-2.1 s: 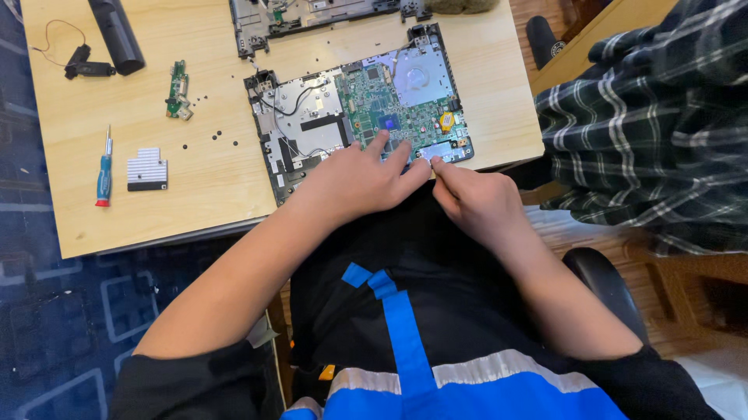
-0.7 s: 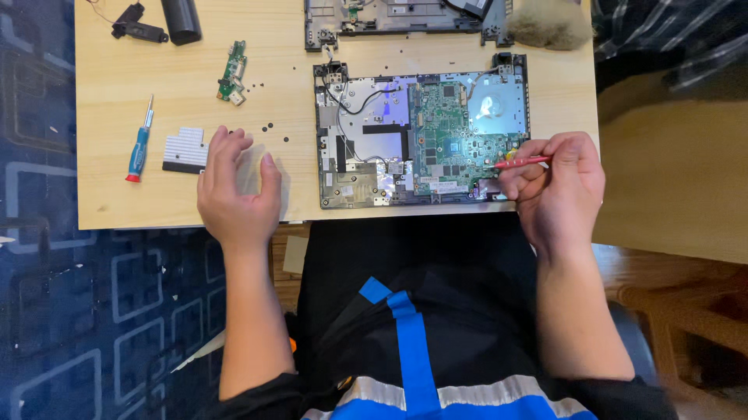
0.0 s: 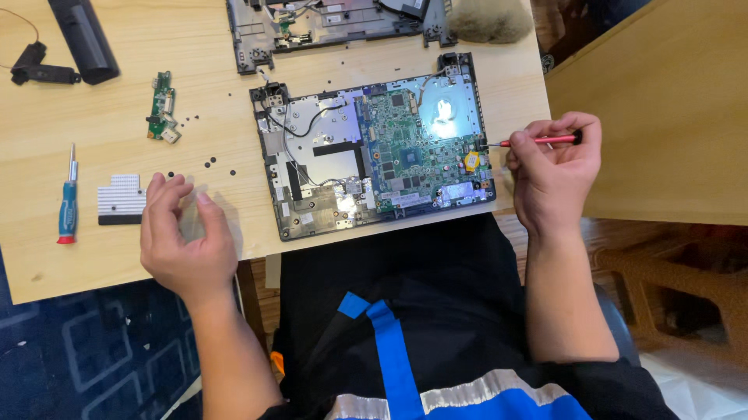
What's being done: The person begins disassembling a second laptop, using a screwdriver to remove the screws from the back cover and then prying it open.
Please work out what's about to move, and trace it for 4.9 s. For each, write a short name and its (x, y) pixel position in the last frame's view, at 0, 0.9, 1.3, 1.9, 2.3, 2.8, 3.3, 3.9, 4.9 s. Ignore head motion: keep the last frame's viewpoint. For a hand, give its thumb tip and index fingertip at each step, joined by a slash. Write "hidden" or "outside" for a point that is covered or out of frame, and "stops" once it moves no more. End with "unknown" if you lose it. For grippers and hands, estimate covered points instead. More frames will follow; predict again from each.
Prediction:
red precision screwdriver: (535, 141) (415, 137) (409, 143) (384, 146) (385, 146) (386, 147) (387, 147) (382, 144) (404, 138)
left hand: (193, 197)/(188, 187) (191, 196)/(194, 200) (189, 197)/(194, 199) (193, 200)/(195, 202) (192, 202)/(197, 201) (188, 203)/(194, 201) (189, 204)/(192, 199) (188, 204)/(190, 199) (222, 200)/(214, 193)
right hand: (514, 135)/(559, 130) (395, 137)/(423, 122) (386, 142)/(404, 136) (388, 146)/(391, 148) (371, 144)/(407, 142) (378, 146)/(410, 135) (386, 137)/(390, 118) (388, 149)/(346, 120) (400, 128)/(385, 113)

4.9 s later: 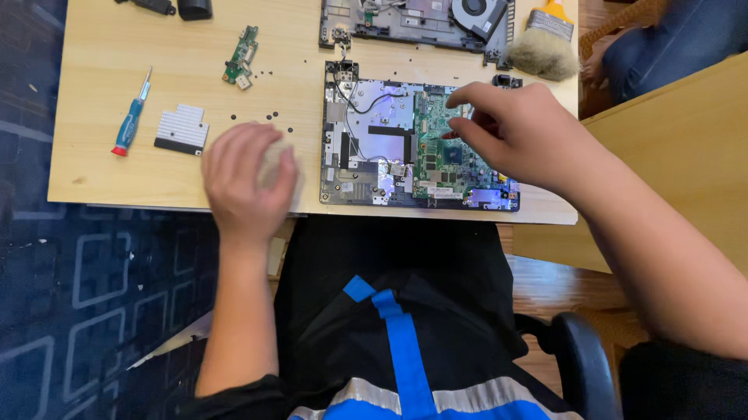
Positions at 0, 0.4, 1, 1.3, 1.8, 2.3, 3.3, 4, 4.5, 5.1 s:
red precision screwdriver: (460, 132) (501, 151) (465, 153) (467, 155) (490, 174) (524, 154) (512, 145) (515, 140) stops
left hand: (286, 147)/(282, 137) (422, 160)/(427, 136) (280, 138)/(279, 125) (294, 139)/(293, 127) (452, 166)/(454, 150) (392, 66)/(391, 67) (255, 124)/(255, 106) (252, 125)/(251, 114) stops
right hand: (460, 122)/(450, 106) (503, 138)/(494, 118) (460, 147)/(458, 146) (461, 147)/(459, 147) (487, 166)/(482, 169) (508, 150)/(514, 144) (500, 148)/(508, 149) (513, 145)/(516, 150) stops

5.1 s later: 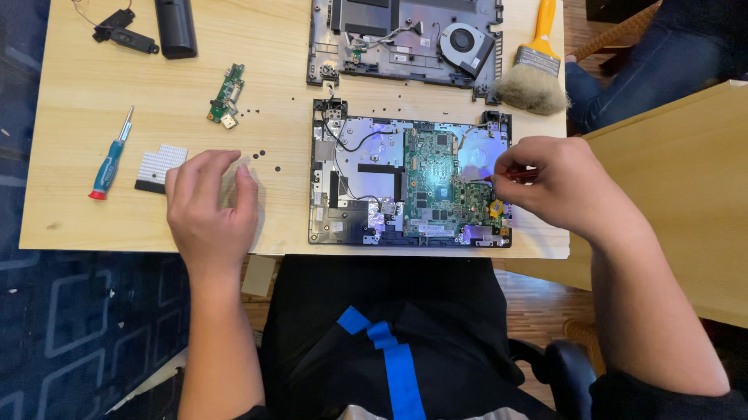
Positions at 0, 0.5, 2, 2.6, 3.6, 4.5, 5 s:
red precision screwdriver: (510, 176) (508, 177) (485, 177) (491, 175) (520, 195) (559, 194) (555, 190)
left hand: (237, 166)/(238, 157) (238, 165)/(238, 156) (242, 163)/(242, 156) (240, 165)/(242, 157) (312, 179)/(320, 168) (408, 94)/(409, 69) (333, 60)/(340, 51)
right hand: (506, 182)/(507, 186) (502, 184)/(502, 187) (486, 177)/(471, 163) (491, 168)/(491, 150) (512, 190)/(508, 179) (537, 191)/(542, 195) (535, 186)/(545, 196)

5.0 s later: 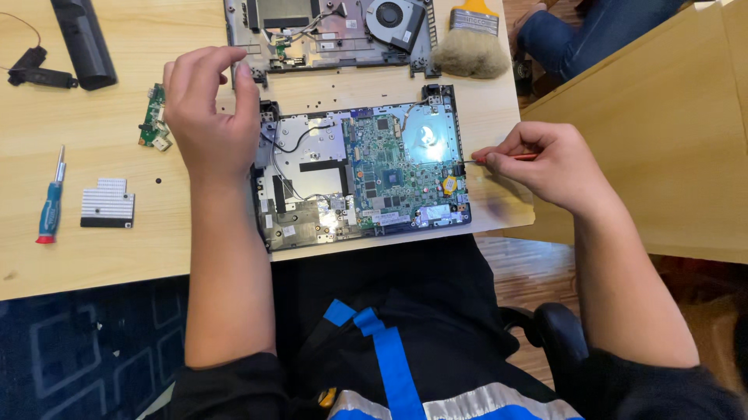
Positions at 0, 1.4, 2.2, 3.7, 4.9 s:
red precision screwdriver: (507, 159) (489, 154) (489, 156) (461, 139) (485, 141)
left hand: (240, 67)/(245, 56) (266, 74)/(271, 65) (268, 77)/(273, 68) (330, 107)/(334, 88) (472, 154)/(465, 151)
right hand: (487, 157)/(498, 166) (490, 165)/(492, 166) (488, 165)/(485, 167) (466, 151)/(469, 140) (471, 137)/(469, 125)

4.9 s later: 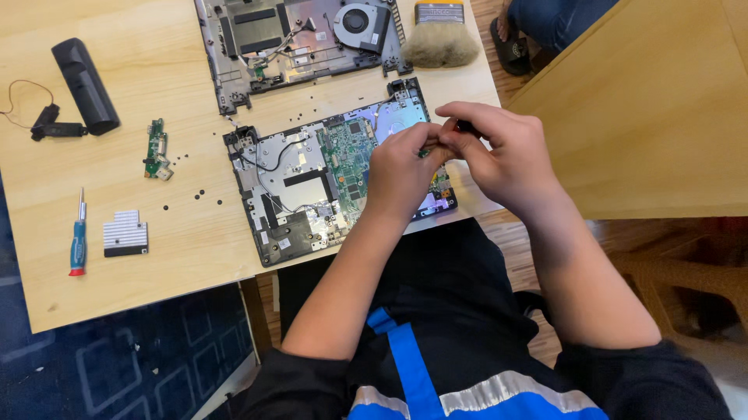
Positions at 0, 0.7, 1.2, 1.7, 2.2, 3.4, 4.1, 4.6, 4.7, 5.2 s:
red precision screwdriver: (456, 129) (461, 138) (458, 139) (452, 140) (450, 143) hidden hidden (458, 139) (463, 137) (480, 137)
left hand: (453, 143)/(444, 142) (267, 197)/(225, 184) (214, 210)/(200, 208) (207, 215)/(196, 212) (210, 214)/(203, 210) (212, 216)/(208, 210) (214, 216)/(209, 210) (211, 215)/(207, 209) (210, 215)/(208, 210) (219, 215)/(218, 208)
right hand: (443, 128)/(437, 116) (442, 132)/(439, 113) (441, 137)/(444, 111) (439, 141)/(427, 130) (453, 140)/(456, 141) (446, 135)/(438, 118) (452, 141)/(423, 114) (449, 146)/(437, 105) (449, 137)/(447, 116) (486, 139)/(478, 108)

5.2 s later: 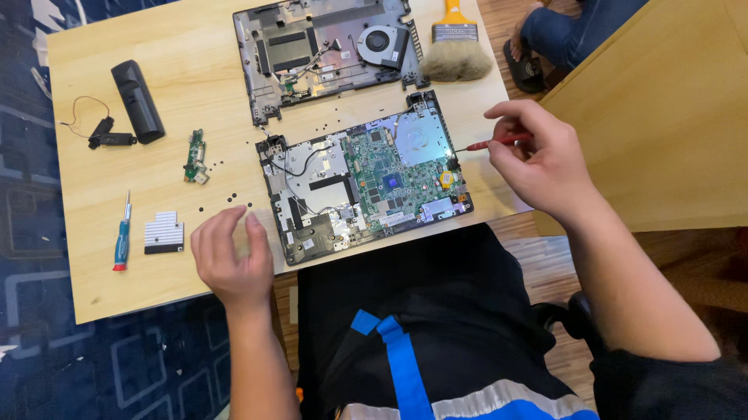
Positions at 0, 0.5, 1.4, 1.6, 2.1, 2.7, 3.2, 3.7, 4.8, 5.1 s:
red precision screwdriver: (491, 144) (494, 183) (501, 144) (499, 148) (491, 148) (477, 146) (465, 141) stops
left hand: (247, 215)/(246, 208) (442, 195)/(441, 188) (391, 226)/(401, 167) (387, 227)/(413, 179) (413, 226)/(414, 220) (405, 230)/(400, 232) (204, 240)/(196, 228) (204, 78)/(205, 57) (178, 243)/(167, 230) (117, 201)/(100, 183)
right hand: (497, 145)/(488, 116) (488, 181)/(496, 153) (501, 141)/(513, 130) (499, 143)/(511, 131) (492, 143)/(497, 133) (480, 147)/(483, 160) (476, 152)/(479, 147) (483, 155)/(481, 147) (458, 168)/(458, 151) (460, 166)/(461, 148)

